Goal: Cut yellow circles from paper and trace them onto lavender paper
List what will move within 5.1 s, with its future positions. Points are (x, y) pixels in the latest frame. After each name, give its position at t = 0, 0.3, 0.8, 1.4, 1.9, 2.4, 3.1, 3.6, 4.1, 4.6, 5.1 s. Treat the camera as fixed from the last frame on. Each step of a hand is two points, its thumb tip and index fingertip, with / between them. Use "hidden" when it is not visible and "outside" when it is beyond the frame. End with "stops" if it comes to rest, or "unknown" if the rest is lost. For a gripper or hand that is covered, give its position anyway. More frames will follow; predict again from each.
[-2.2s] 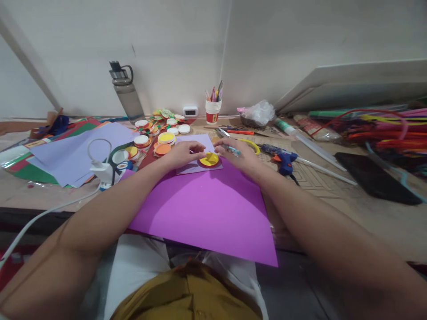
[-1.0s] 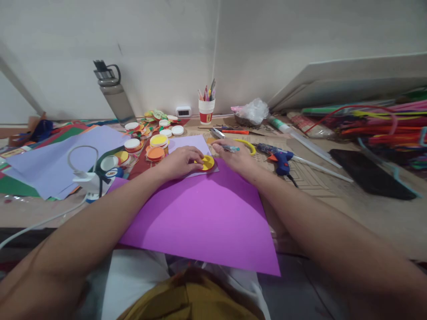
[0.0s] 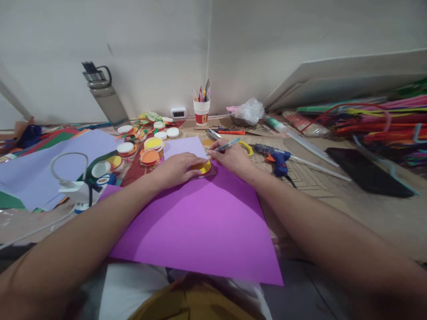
teal pen: (227, 146) (222, 143) (220, 143) (221, 143) (221, 144) (225, 145) (225, 145) (228, 141) (222, 152) (219, 156) (223, 153)
right hand: (209, 151)/(210, 152) (210, 148)/(211, 155) (209, 149)/(211, 156) (211, 151)/(214, 160) (212, 153)/(216, 164) (215, 152)/(218, 164) (214, 154)/(216, 166) (214, 151)/(217, 161) (206, 163)/(211, 173) (204, 167)/(206, 173) (209, 164)/(213, 172)

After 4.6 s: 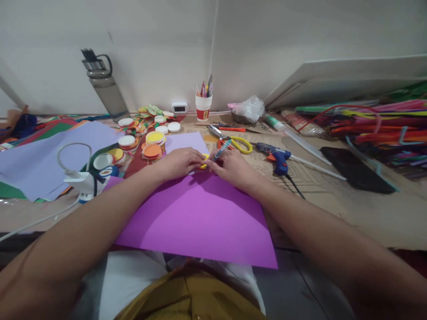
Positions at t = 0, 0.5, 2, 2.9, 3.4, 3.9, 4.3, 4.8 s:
teal pen: (221, 151) (225, 148) (219, 166) (235, 144) (230, 132) (207, 134) (200, 135) (208, 135)
left hand: (202, 166)/(207, 168) (200, 166)/(207, 167) (198, 165)/(206, 169) (205, 171)/(208, 169) (207, 184)/(205, 170) (216, 195)/(207, 169) stops
right hand: (206, 161)/(208, 168) (211, 158)/(214, 167) (204, 170)/(202, 171) (218, 144)/(218, 148) (214, 137)/(214, 144) (196, 140)/(199, 146) (193, 143)/(196, 149) (200, 142)/(206, 150)

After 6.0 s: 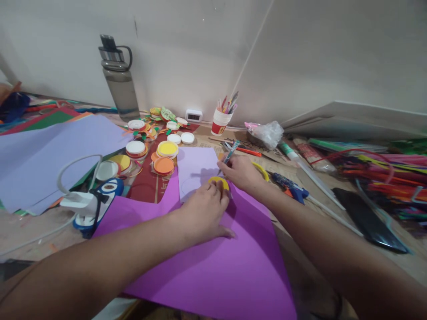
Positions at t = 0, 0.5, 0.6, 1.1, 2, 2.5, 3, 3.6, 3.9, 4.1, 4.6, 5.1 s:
teal pen: (230, 155) (214, 156) (211, 156) (204, 162) (210, 154) (239, 151) (250, 175) (250, 179) (247, 178) (246, 177) (247, 175) (263, 182)
left hand: (236, 238)/(227, 188) (236, 236)/(225, 190) (236, 236)/(223, 191) (235, 236)/(222, 194) (235, 236)/(226, 189) (234, 233)/(225, 190) (234, 223)/(225, 195) (218, 191)/(218, 190) (219, 192)/(217, 192) (218, 191)/(219, 191) (214, 187)/(219, 189) (210, 181)/(221, 186)
right hand: (219, 162)/(223, 172) (209, 164)/(210, 171) (207, 165)/(209, 171) (201, 170)/(205, 175) (206, 165)/(209, 172) (221, 151)/(219, 156) (239, 164)/(233, 161) (234, 170)/(227, 167) (231, 171)/(225, 167) (232, 170)/(226, 166) (233, 169)/(228, 165) (243, 175)/(239, 175)

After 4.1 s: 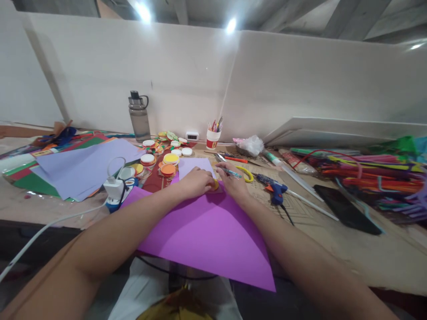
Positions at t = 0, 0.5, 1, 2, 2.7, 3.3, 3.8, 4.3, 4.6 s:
teal pen: (230, 173) (230, 171) (237, 171) (214, 183) (207, 188) (217, 184) (222, 182) (232, 172) (229, 174)
left hand: (211, 187)/(212, 189) (208, 184)/(213, 188) (205, 181)/(214, 185) (211, 166)/(212, 183) (213, 169)/(213, 178) (214, 171)/(213, 180) (216, 174)/(212, 184) (215, 178)/(209, 186) (213, 182)/(209, 187)
right hand: (219, 168)/(215, 167) (219, 167)/(216, 165) (222, 167)/(221, 169) (202, 185)/(202, 185) (200, 188)/(201, 190) (205, 188)/(207, 192) (209, 187)/(213, 193) (217, 176)/(221, 183) (215, 177)/(219, 184)

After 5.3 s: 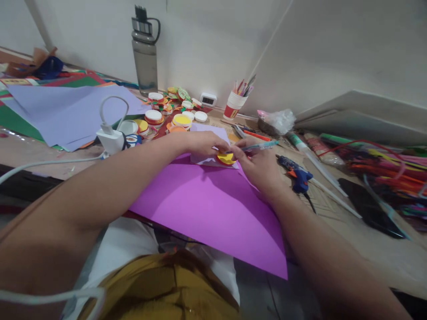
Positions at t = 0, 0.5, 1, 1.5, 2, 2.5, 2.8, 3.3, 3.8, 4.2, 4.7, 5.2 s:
teal pen: (252, 148) (263, 143) (266, 140) (265, 141) (268, 142) (254, 145) (252, 146) (249, 149) stops
left hand: (215, 154)/(228, 155) (221, 162)/(224, 161) (222, 156)/(229, 151) (221, 162)/(226, 155) stops
right hand: (232, 147)/(232, 152) (242, 140)/(241, 147) (246, 138)/(243, 144) (245, 139)/(243, 145) (251, 135)/(246, 135) (243, 138)/(237, 137) (241, 140)/(234, 140) (239, 141)/(232, 141) (238, 143)/(232, 140) stops

